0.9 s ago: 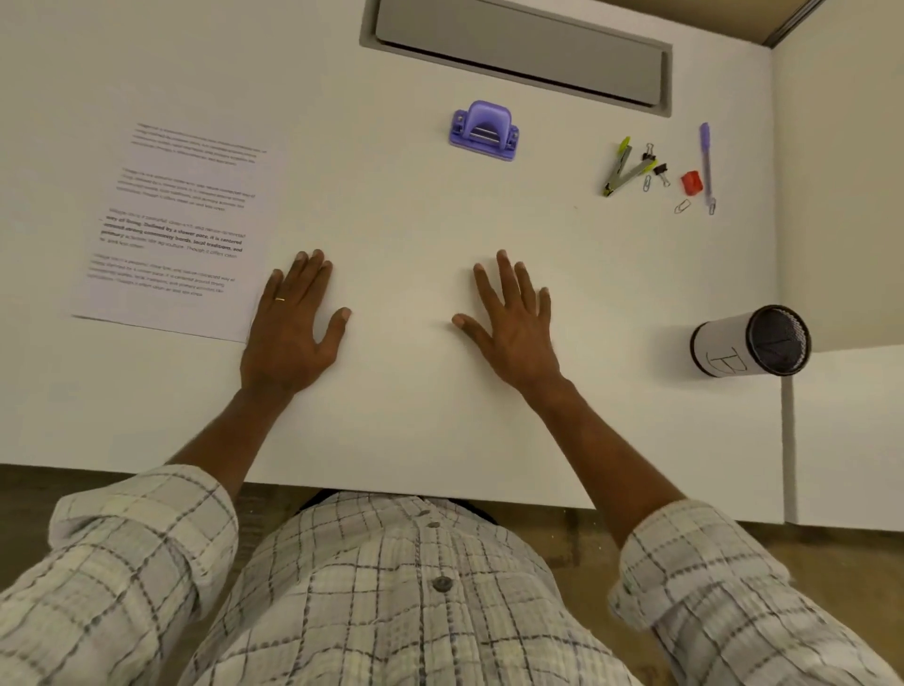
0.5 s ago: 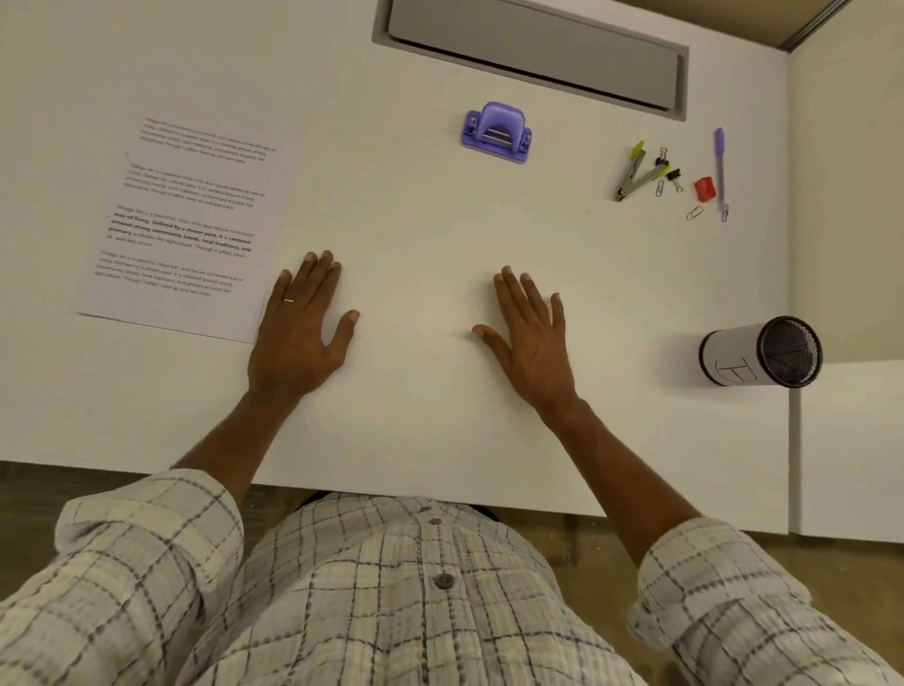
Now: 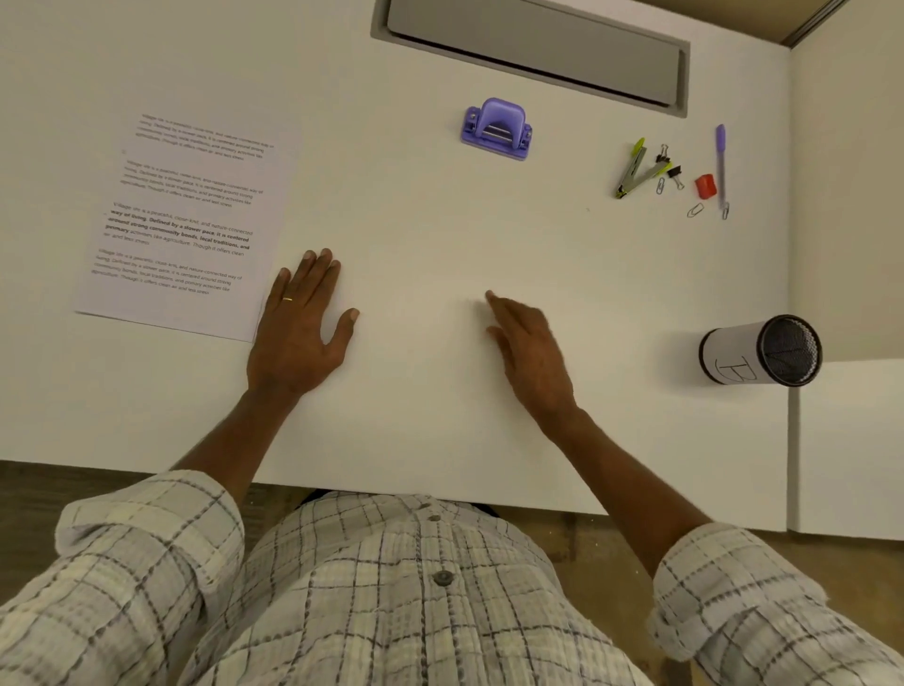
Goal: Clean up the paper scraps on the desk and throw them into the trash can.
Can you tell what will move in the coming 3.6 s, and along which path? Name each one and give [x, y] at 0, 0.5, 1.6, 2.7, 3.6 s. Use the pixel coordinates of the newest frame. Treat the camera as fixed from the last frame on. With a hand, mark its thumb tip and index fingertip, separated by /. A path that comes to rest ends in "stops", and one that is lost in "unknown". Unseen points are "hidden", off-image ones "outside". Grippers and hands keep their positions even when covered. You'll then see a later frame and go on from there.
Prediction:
tiny white paper scrap: hidden hidden [467, 301] [553, 255] [827, 355]
right hand: [498, 328]/[496, 295] [494, 314]/[500, 293] [473, 308]/[472, 297] [547, 258]/[536, 261] [838, 347]/[835, 343]

